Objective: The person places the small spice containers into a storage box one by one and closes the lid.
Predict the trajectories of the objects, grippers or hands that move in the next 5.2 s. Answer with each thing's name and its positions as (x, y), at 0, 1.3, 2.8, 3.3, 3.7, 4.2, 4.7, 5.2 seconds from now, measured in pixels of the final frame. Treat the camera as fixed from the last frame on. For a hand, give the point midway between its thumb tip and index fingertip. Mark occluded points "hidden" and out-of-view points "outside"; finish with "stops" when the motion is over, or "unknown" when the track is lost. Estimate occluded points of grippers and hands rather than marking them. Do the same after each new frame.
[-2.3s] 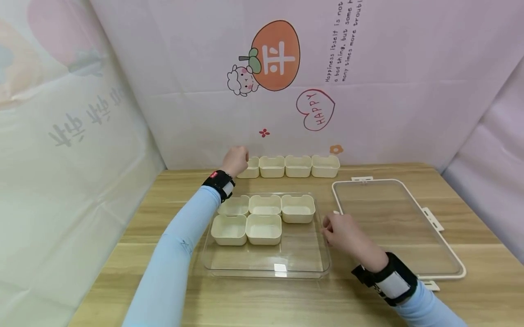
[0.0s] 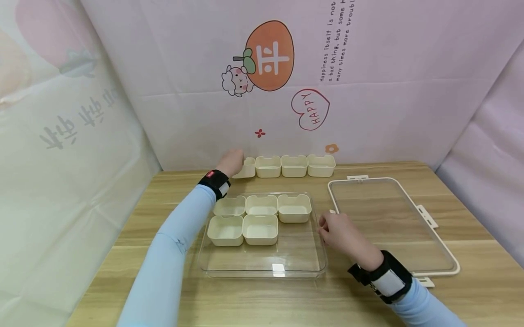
small cream spice container: (244, 168) (254, 164) (285, 194) (293, 205) (299, 214) (301, 221) (301, 226) (301, 229)
left hand: (247, 163) (253, 165) (281, 200) (289, 211) (293, 219) (294, 226) (294, 231) (293, 234)

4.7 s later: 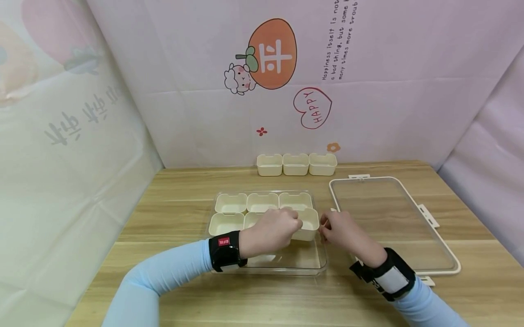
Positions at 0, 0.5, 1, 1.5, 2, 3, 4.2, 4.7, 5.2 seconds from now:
left hand: (295, 229) (294, 232) (294, 233) (294, 235) (294, 234) (299, 234) (283, 165) (277, 158) (273, 157)

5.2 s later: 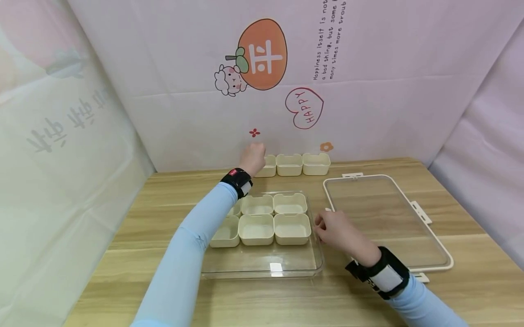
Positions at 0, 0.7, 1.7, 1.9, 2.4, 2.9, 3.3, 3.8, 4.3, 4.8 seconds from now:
small cream spice container: (266, 165) (265, 165) (266, 166) (265, 166) (265, 164) (265, 161) (266, 160) (262, 161) (251, 171) (242, 177)
left hand: (267, 158) (267, 164) (267, 163) (267, 163) (267, 160) (266, 160) (264, 161) (260, 165) (250, 177) (241, 185)

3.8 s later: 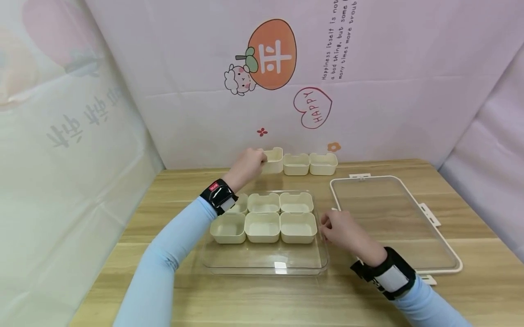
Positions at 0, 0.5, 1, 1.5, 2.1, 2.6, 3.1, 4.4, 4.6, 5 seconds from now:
small cream spice container: (271, 161) (261, 170) (253, 177) (241, 186) (230, 205) (228, 223) (221, 232) (230, 246) stops
left hand: (267, 164) (257, 175) (249, 183) (238, 193) (228, 214) (219, 235) (213, 247) (220, 257) stops

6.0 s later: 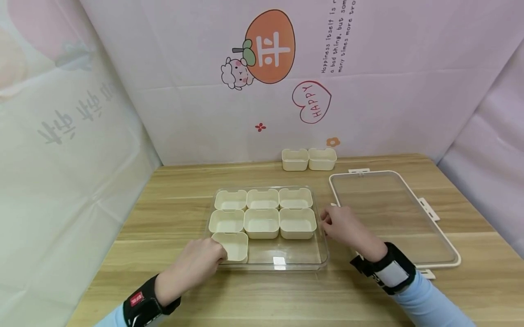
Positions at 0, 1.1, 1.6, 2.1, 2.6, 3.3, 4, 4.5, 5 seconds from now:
left hand: (217, 260) (219, 260) (216, 259) (218, 258) (217, 257) (236, 221) (276, 178) (293, 163) (296, 156)

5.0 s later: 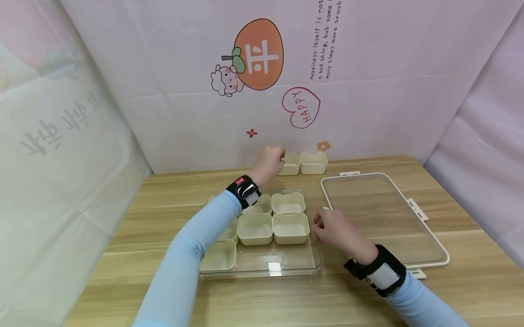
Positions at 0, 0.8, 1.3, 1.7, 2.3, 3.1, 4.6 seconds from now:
small cream spice container: (289, 164) (289, 164) (291, 164) (291, 164) (290, 164) (289, 159) (265, 176)
left hand: (288, 161) (291, 159) (291, 159) (291, 159) (293, 157) (289, 155) (261, 178)

